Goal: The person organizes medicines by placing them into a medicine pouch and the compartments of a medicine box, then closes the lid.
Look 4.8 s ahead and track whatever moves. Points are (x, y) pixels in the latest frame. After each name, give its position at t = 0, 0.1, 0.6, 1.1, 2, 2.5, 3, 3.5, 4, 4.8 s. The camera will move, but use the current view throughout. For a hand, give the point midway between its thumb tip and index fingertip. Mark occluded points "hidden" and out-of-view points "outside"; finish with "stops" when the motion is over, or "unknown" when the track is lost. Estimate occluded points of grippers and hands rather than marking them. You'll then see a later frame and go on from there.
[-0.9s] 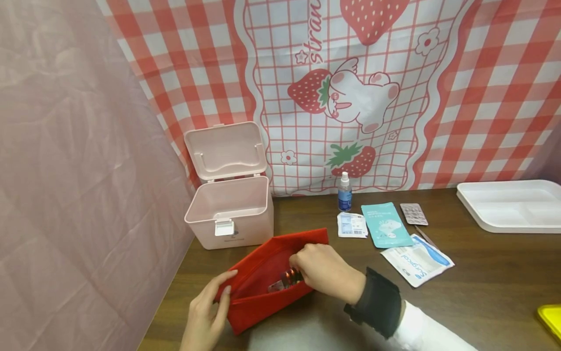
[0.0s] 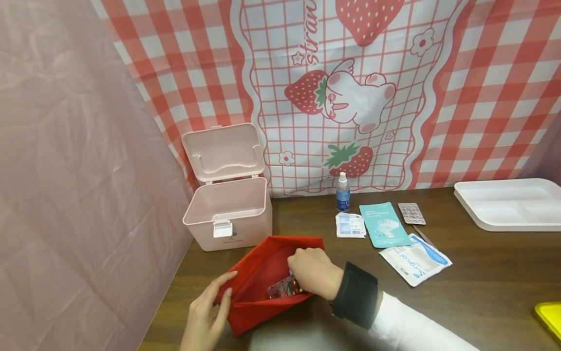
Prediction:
large white and blue packet: (415, 259) (415, 259) (415, 259) (415, 259) (407, 257) (409, 257) (411, 255) (409, 251) (406, 243) (337, 235)
right hand: (302, 271) (303, 271) (307, 266) (343, 255) (410, 264) (411, 268) (418, 269) (423, 257) (418, 237) (358, 232)

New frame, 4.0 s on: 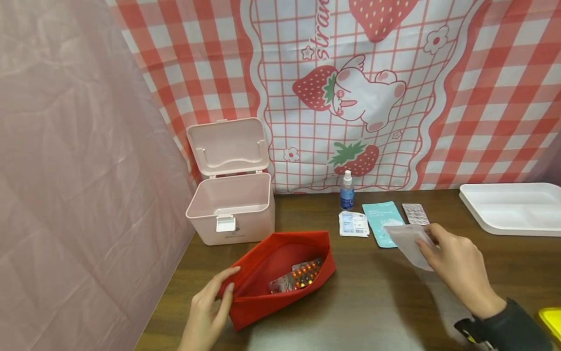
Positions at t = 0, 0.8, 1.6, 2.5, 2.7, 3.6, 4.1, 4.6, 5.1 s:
large white and blue packet: (412, 244) (345, 234) (283, 264) (276, 268) (273, 272) (284, 276) stops
right hand: (424, 239) (365, 232) (296, 256) (290, 263) (285, 266) (297, 271) (304, 271) (310, 275) (307, 270)

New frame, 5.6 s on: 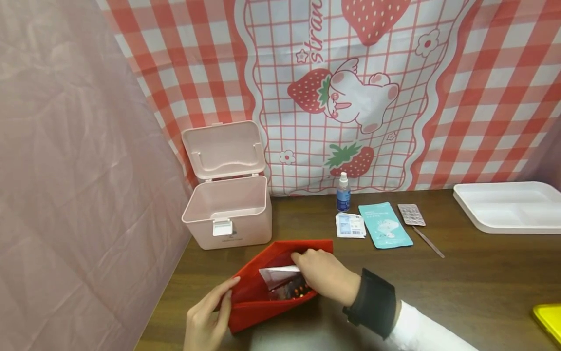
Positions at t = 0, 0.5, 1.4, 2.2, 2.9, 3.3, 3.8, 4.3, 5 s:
right hand: (304, 266) (302, 266) (306, 267) (306, 261) (320, 228) (347, 220) (346, 223) (344, 227) (360, 220)

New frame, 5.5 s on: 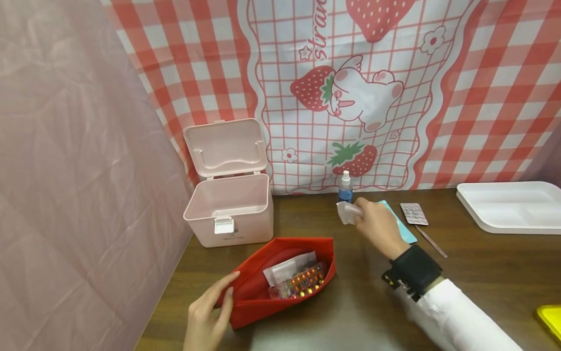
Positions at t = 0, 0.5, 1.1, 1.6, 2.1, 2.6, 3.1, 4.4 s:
small white sachet pack: (349, 212) (331, 214) (292, 265) (285, 273) (283, 274) (285, 274) (284, 275) (281, 280)
right hand: (361, 212) (341, 215) (305, 258) (296, 267) (295, 269) (301, 274) (298, 268) (297, 268)

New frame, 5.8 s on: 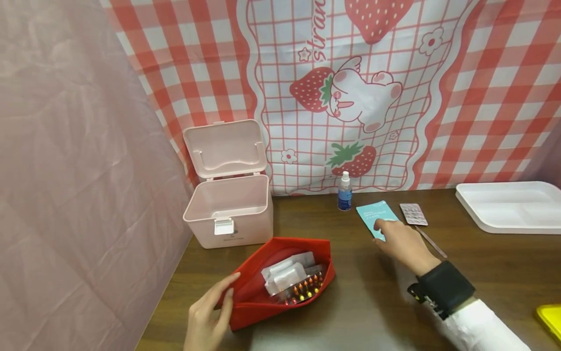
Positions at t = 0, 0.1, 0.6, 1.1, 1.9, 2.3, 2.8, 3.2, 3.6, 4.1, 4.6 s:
teal packet: (378, 216) (378, 216) (376, 219) (376, 221) (379, 223) (377, 221) (359, 213) (339, 209) (319, 210) (288, 241) (279, 262)
right hand: (379, 236) (383, 236) (386, 232) (387, 229) (393, 225) (392, 220) (378, 216) (360, 213) (344, 215) (315, 239) (310, 253)

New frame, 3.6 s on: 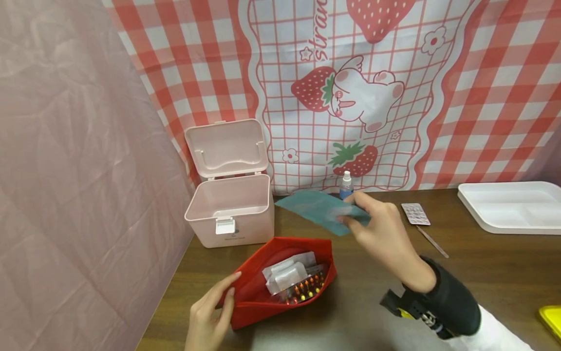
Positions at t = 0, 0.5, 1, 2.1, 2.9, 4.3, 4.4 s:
teal packet: (321, 210) (290, 241) (281, 262) (279, 273) (275, 279) (288, 271) (288, 271)
right hand: (345, 215) (316, 239) (311, 253) (307, 265) (302, 271) (344, 234) (355, 230)

